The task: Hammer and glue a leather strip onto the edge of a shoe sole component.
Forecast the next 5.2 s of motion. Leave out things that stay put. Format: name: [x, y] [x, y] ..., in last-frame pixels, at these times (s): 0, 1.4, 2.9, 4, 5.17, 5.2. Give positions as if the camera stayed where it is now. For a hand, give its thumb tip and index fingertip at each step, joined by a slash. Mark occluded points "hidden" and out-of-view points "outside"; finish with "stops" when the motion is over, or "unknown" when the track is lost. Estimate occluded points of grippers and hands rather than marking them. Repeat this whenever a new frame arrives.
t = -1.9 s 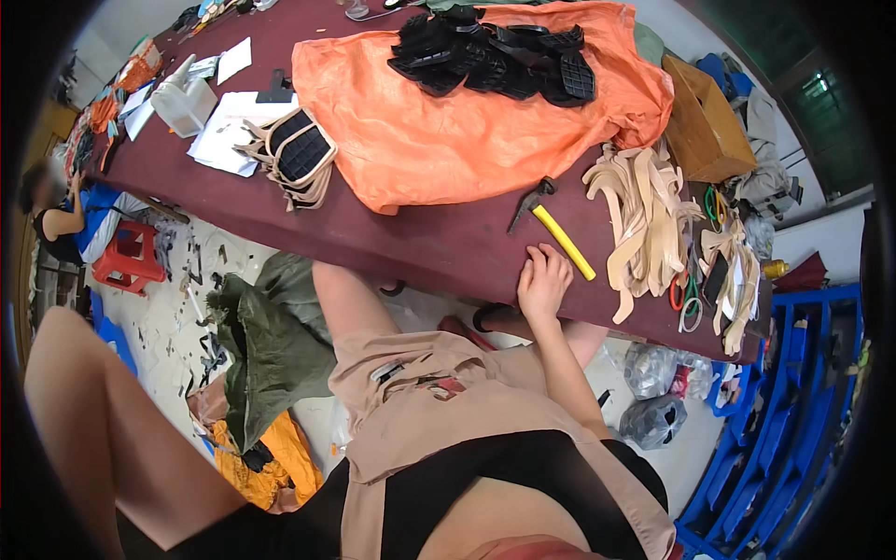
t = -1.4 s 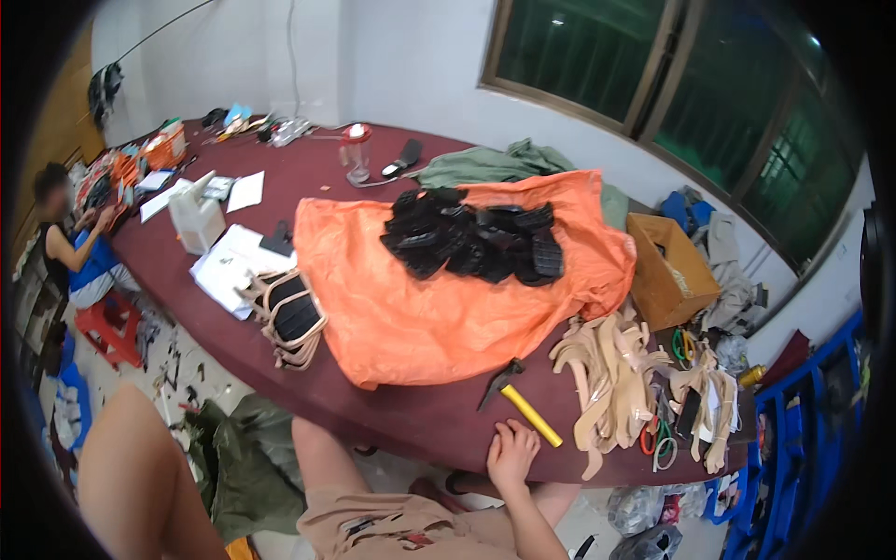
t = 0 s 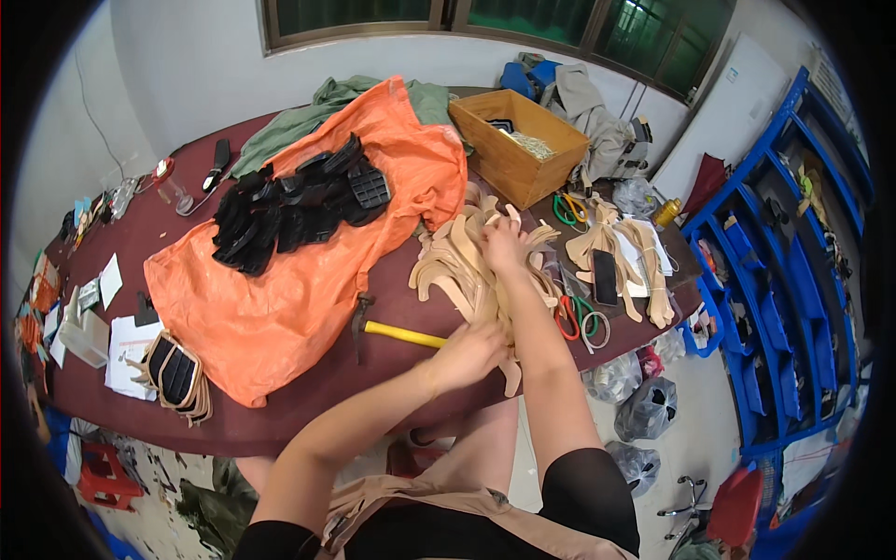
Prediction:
black shoe sole piece: hidden hidden hidden [331, 386] [342, 434] [342, 435]
beige leather strip: [504, 301] [391, 382] [320, 406] [307, 463] [347, 481] [348, 481]
left hand: [499, 355]/[505, 338] [391, 412]/[394, 376] [293, 387]/[297, 377] [318, 395]/[324, 377] [332, 450]/[335, 418] [333, 453]/[337, 419]
right hand: [485, 244]/[485, 233] [393, 398]/[392, 392] [348, 421]/[347, 434] [305, 465]/[305, 447] [378, 448]/[380, 440] [377, 448]/[378, 439]

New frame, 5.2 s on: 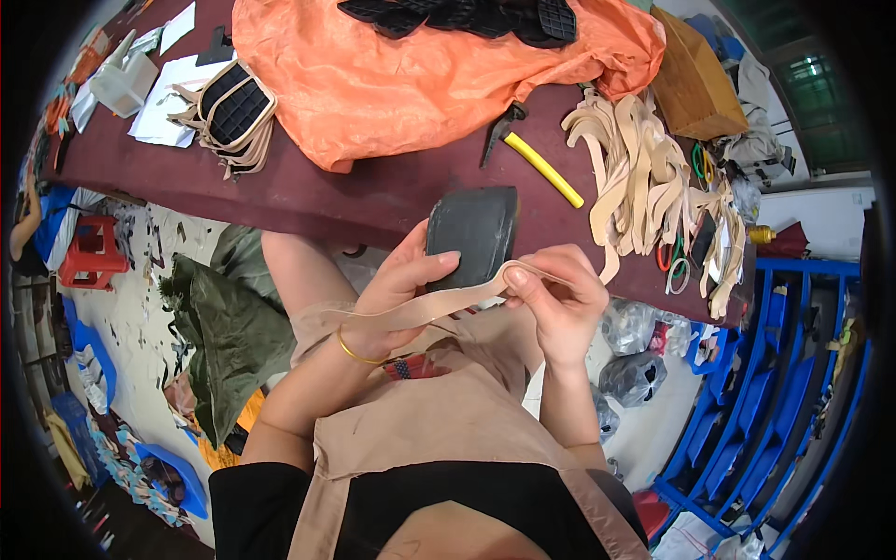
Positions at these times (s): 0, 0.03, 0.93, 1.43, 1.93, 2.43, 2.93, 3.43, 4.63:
black shoe sole piece: [470, 238] [472, 239] [477, 290] [500, 213] [548, 220] [543, 230] [510, 261] [495, 284] [479, 272]
beige leather strip: [448, 301] [450, 301] [460, 356] [490, 276] [515, 275] [509, 276] [473, 308] [462, 328] [457, 269]
left hand: [455, 253]/[462, 216] [457, 258]/[466, 217] [451, 319]/[473, 243] [478, 276]/[463, 174] [486, 308]/[477, 261] [426, 225]/[439, 190] [463, 168]/[472, 167] [488, 202]/[491, 194] [459, 198]/[484, 222]
right hand: [514, 273]/[521, 264] [514, 273]/[520, 263] [544, 262]/[550, 248] [569, 271]/[559, 196] [582, 214]/[571, 185] [580, 219]/[559, 194] [523, 250]/[514, 206] [502, 279]/[493, 219] [510, 208]/[511, 197]

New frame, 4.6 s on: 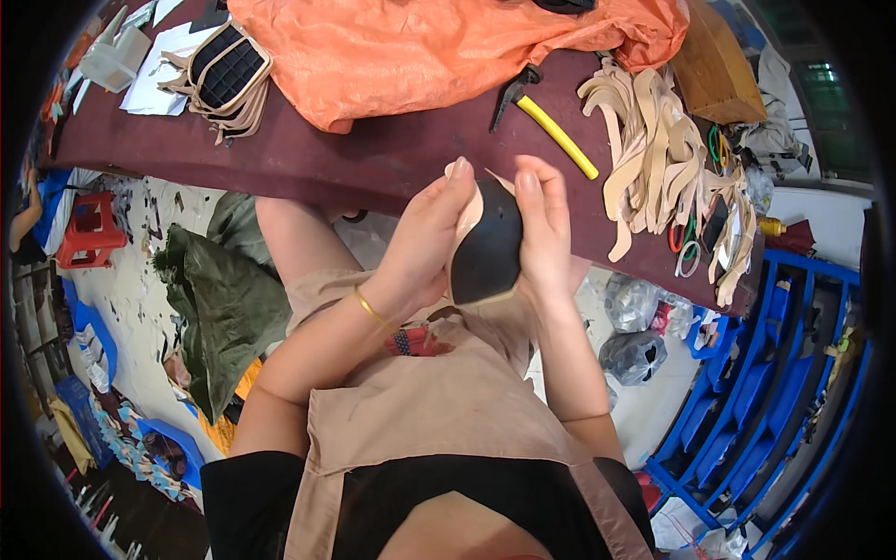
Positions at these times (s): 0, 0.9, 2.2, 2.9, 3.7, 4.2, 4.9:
black shoe sole piece: [487, 242] [473, 268] [464, 225] [413, 204] [468, 200] [481, 225] [463, 231]
beige leather strip: [463, 238] [445, 288] [470, 173] [384, 203] [462, 134] [499, 168] [481, 241]
left hand: [468, 161]/[495, 188] [441, 130]/[516, 151] [426, 148]/[497, 151] [374, 132]/[417, 175] [431, 155]/[447, 130] [464, 174]/[475, 153] [471, 171]/[475, 169]
right hand: [523, 174]/[524, 163] [596, 224]/[559, 171] [473, 238]/[466, 261] [437, 249]/[451, 226] [513, 205]/[472, 199] [546, 181]/[510, 176] [481, 180]/[487, 182]

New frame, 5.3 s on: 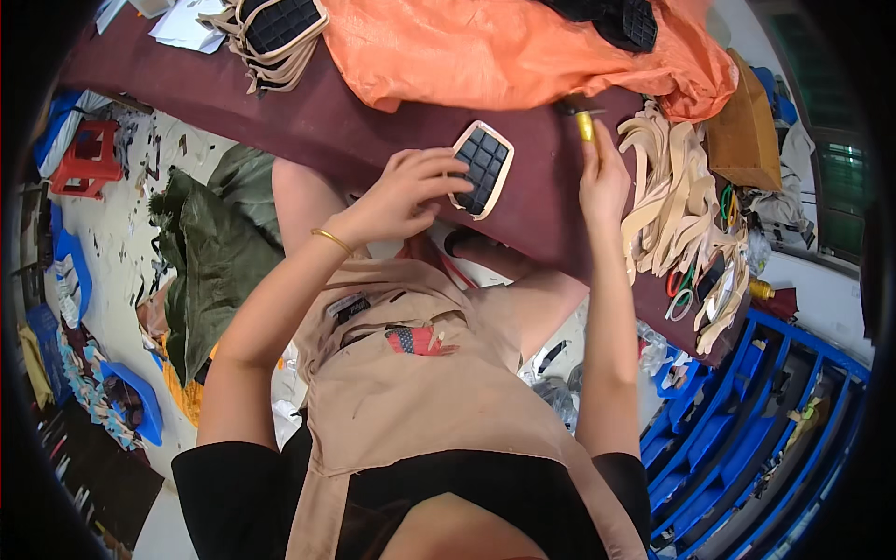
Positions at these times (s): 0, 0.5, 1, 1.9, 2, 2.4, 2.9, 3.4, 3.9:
yellow-handled hammer: [588, 143] [559, 177] [527, 236] [512, 234] [518, 235] [598, 200] [592, 195] stops
black shoe sole piece: [480, 169] [484, 164] [482, 165] [500, 164] [502, 161] [475, 131] [495, 204] outside outside
beige leather strip: [496, 133] [497, 130] [500, 129] [517, 139] [518, 139] [471, 104] [467, 211] outside outside
left hand: [439, 197]/[463, 191] [465, 200]/[466, 198] [454, 204]/[460, 202] [484, 155]/[480, 136] [483, 156]/[481, 137] [457, 138]/[462, 138] [445, 162]/[463, 177] [274, 14]/outside [287, 4]/outside
right hand: [588, 145]/[596, 127] [560, 184]/[567, 157] [528, 250]/[532, 226] [515, 244]/[519, 226] [517, 245]/[525, 223] [584, 213]/[616, 185] [524, 181]/[505, 185] [571, 234]/[566, 219] [670, 213]/[680, 223]

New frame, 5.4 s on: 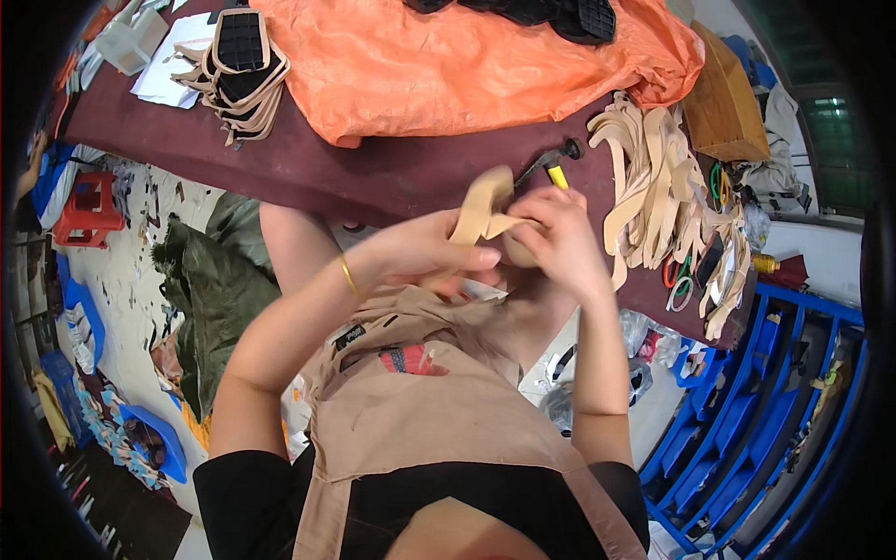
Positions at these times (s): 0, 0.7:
beige leather strip: [480, 206] [311, 66]
left hand: [500, 251]/[508, 234] [498, 170]/[508, 180]
right hand: [520, 224]/[522, 213] [481, 258]/[472, 233]

